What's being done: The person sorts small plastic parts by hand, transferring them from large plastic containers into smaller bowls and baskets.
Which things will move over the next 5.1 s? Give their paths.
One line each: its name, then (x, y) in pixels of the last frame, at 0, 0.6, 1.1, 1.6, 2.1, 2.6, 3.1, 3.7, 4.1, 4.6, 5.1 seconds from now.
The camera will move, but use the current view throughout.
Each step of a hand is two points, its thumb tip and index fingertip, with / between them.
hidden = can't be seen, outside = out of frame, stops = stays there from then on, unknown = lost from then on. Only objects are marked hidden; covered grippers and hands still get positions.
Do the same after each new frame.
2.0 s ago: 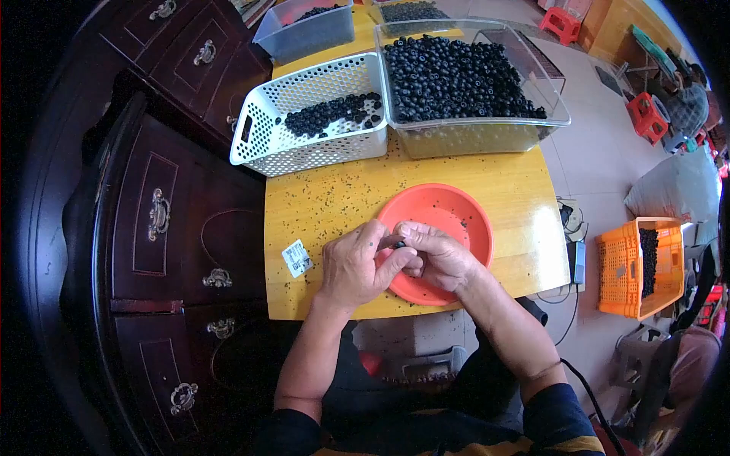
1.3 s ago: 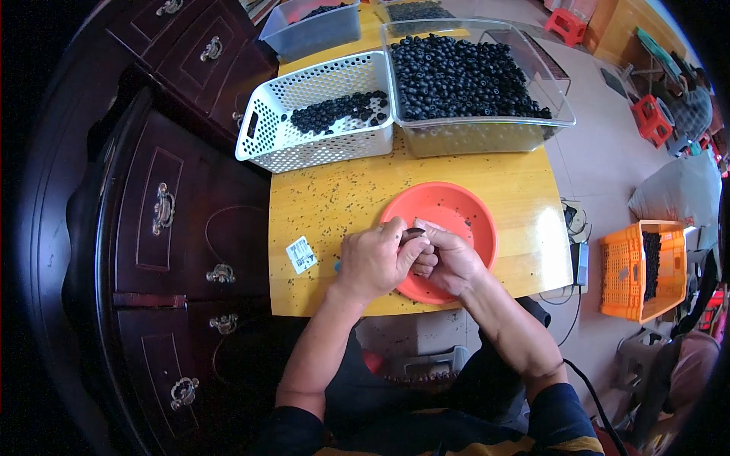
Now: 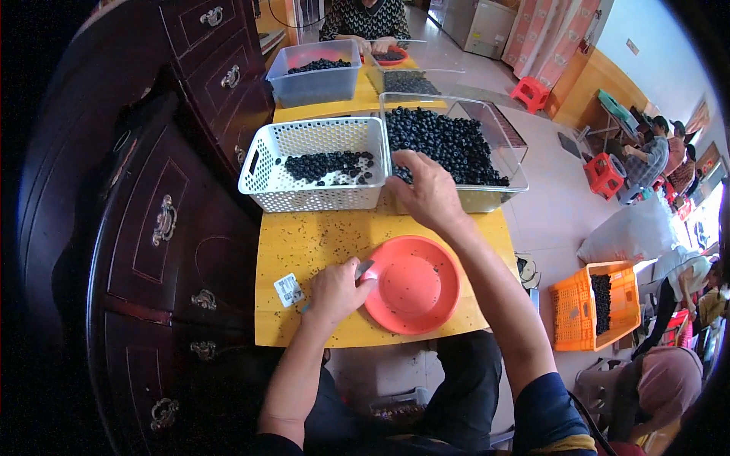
red plastic bowl: (411, 285) (411, 285) (411, 285) (437, 275) (515, 150) (474, 172) (467, 178) (455, 167) (453, 163) (459, 140) (458, 141)
small knife with teal handle: (358, 274) (357, 270) (348, 266) (341, 282) (347, 271) (345, 271) (351, 271) (347, 271) stops
large clear bin of black parts: (449, 153) (453, 160) (453, 169) stops
left hand: (376, 281)/(358, 274) (362, 275)/(355, 269) (359, 276)/(354, 266) (370, 271)/(370, 269) (364, 275)/(360, 273) (359, 279)/(355, 269) (366, 279)/(358, 266) (361, 277)/(354, 265) (357, 278)/(349, 267) stops
right hand: (392, 179)/(399, 158) (416, 202)/(438, 208) (467, 260)/(474, 244) (475, 286)/(469, 272) (543, 143)/(543, 134) (493, 171)/(488, 165) (480, 172)/(482, 175) (472, 164)/(473, 167) (476, 160)/(474, 165) (486, 147)/(480, 146) (493, 145)/(484, 146)

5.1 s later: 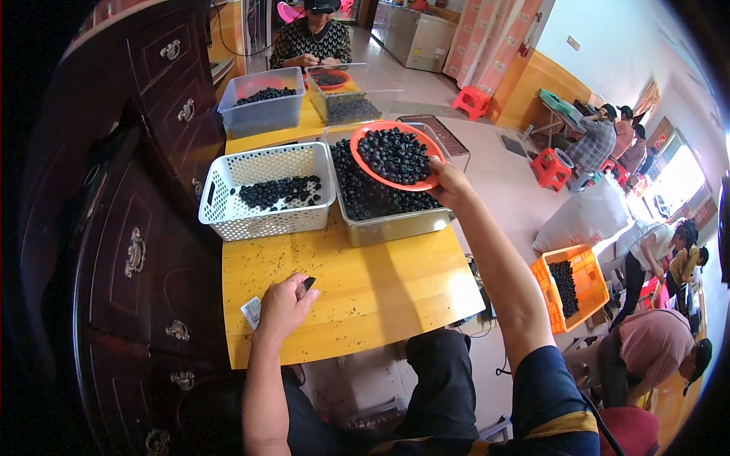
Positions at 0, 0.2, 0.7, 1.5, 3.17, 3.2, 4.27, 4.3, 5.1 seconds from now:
red plastic bowl: (397, 156) (401, 163) (405, 295) (386, 297) (377, 299) (374, 298) (362, 298) stops
small knife with teal handle: (303, 288) (299, 287) (300, 287) (301, 287) (308, 288) (308, 288) (300, 282) (300, 281) (293, 275)
left hand: (315, 294)/(307, 284) (311, 293)/(303, 285) (312, 293)/(302, 290) (313, 292)/(304, 288) (320, 293)/(310, 284) (321, 293)/(310, 284) (314, 288)/(303, 272) (313, 288)/(303, 271) (296, 281)/(294, 271)
right hand: (430, 155)/(422, 157) (443, 160)/(430, 164) (444, 264)/(426, 268) (417, 260)/(426, 256) (408, 267)/(407, 258) (405, 266)/(403, 256) (349, 285)/(356, 267) (349, 284)/(356, 268) (344, 279)/(353, 271)

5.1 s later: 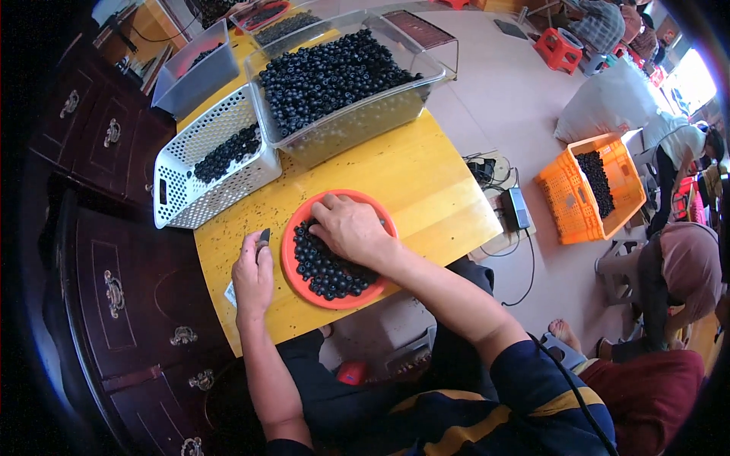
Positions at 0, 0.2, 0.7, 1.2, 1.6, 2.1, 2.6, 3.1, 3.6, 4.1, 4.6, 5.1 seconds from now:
small knife with teal handle: (261, 243) (263, 244) (263, 244) (264, 248) (261, 252) (273, 261) (249, 265) (258, 269) (276, 264) (285, 263) (291, 257) (298, 248)
small black plastic cap: hidden hidden hidden hidden hidden hidden (266, 239) (276, 237) (303, 235) (303, 250) (306, 248) (309, 244)
left hand: (264, 249)/(263, 237) (267, 249)/(265, 237) (268, 248)/(265, 236) (273, 248)/(266, 233) (276, 250)/(266, 236) (298, 242)/(292, 230) (261, 243)/(255, 231) (275, 242)/(267, 232) (306, 250)/(282, 241) (316, 255)/(289, 252) (317, 251)/(292, 254) (320, 246)/(297, 254)
right hand: (315, 231)/(324, 217) (315, 229)/(328, 217) (312, 224)/(326, 214) (328, 191)/(319, 210) (317, 197)/(312, 217) (284, 229)/(285, 249) (277, 237)/(289, 244) (280, 233)/(292, 241) (308, 221)/(315, 234) (306, 235)/(302, 246) (309, 232)/(309, 242) (311, 227)/(315, 238)

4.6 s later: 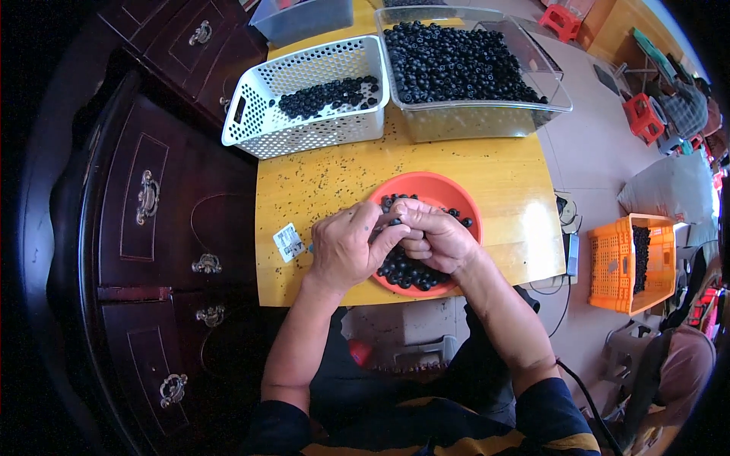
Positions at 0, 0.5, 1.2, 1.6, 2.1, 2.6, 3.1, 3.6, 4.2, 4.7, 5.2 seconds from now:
small knife with teal handle: (376, 226) (386, 218) (363, 236) (353, 224) (355, 220) (401, 222) (396, 227) (316, 210) (300, 194) (331, 222) (359, 232)
small black plastic cap: (395, 221) (400, 219) (394, 218) (381, 208) hidden hidden hidden hidden hidden hidden hidden
small black plastic cap: hidden hidden hidden hidden hidden hidden hidden (336, 195) (343, 177) (371, 192) (399, 208)
left hand: (407, 229)/(377, 223) (410, 225)/(381, 225) (399, 225)/(390, 209) (385, 216)/(378, 205) (390, 216)/(383, 190) (411, 228)/(411, 204) (404, 231)/(403, 217) (337, 197)/(334, 185) (330, 178)/(321, 162) (352, 200)/(351, 181) (395, 220)/(380, 208)
right hand: (404, 207)/(400, 217) (407, 202)/(408, 215) (405, 204)/(400, 219) (407, 192)/(397, 210) (441, 172)/(405, 178) (428, 179)/(384, 189) (422, 183)/(380, 194) (387, 158)/(384, 165) (375, 193)/(384, 204) (370, 198)/(372, 212) (411, 194)/(404, 215)

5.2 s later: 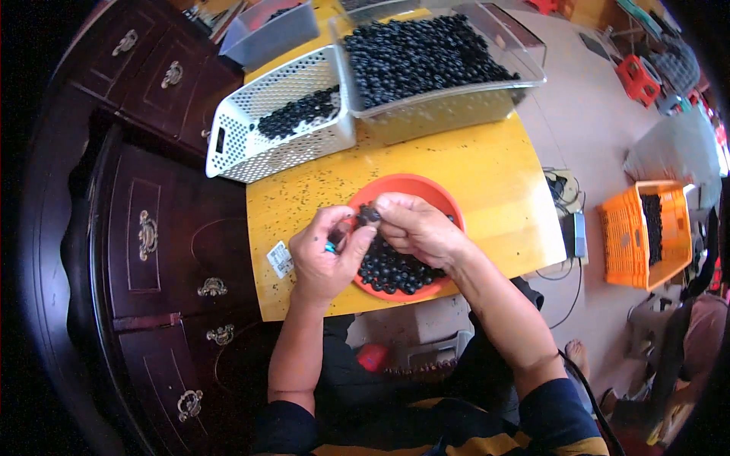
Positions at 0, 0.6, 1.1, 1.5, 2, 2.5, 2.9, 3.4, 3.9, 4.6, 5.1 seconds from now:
small knife with teal handle: (333, 243) (353, 236) (358, 235) (348, 234) (332, 230) (381, 234) (336, 242) (337, 243) (332, 240) (345, 230) (357, 231)
small black plastic cap: (370, 214) (371, 232) (371, 228) (368, 214) hidden hidden hidden hidden hidden hidden hidden
left hand: (368, 226)/(351, 217) (387, 239)/(356, 235) (383, 234)/(357, 233) (377, 222)/(362, 211) (360, 215)/(352, 201) (383, 237)/(384, 218) (364, 219)/(357, 209) (367, 222)/(359, 204) (368, 225)/(346, 224) (380, 233)/(353, 227) (384, 232)/(359, 229)
right hand: (380, 199)/(376, 220) (374, 211)/(380, 234) (373, 210)/(378, 228) (373, 201)/(369, 225) (404, 172)/(366, 188) (393, 180)/(350, 202) (376, 201)/(360, 208) (372, 201)/(370, 216) (374, 197)/(375, 216) (368, 208)/(357, 227) (370, 206)/(360, 226)

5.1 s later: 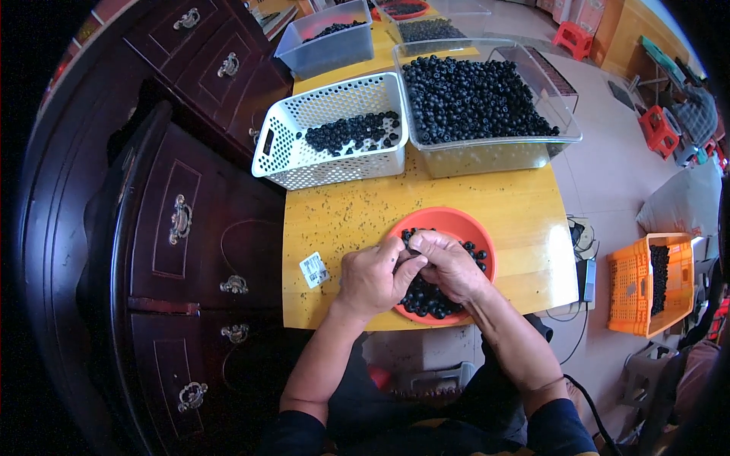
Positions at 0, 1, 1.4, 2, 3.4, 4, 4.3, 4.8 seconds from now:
small knife with teal handle: (401, 256) (381, 270) (380, 269) (377, 252) (390, 267) (387, 272) (388, 274) hidden
small black plastic cap: (414, 252) (412, 250) (413, 249) (406, 232) hidden hidden hidden hidden
small black plastic cap: hidden hidden hidden hidden (406, 247) (413, 244) (420, 244) (422, 250)
left hand: (427, 261)/(402, 254) (414, 258)/(409, 245) (415, 258)/(411, 245) (405, 239)/(399, 228) (413, 252)/(409, 237) (410, 250)/(411, 237) (418, 254)/(415, 240) (416, 257)/(421, 244)
right hand: (417, 235)/(404, 252) (419, 233)/(414, 250) (419, 233)/(412, 250) (419, 226)/(407, 242) (420, 235)/(405, 245) (424, 238)/(409, 236) (429, 233)/(413, 243) (431, 233)/(418, 250)

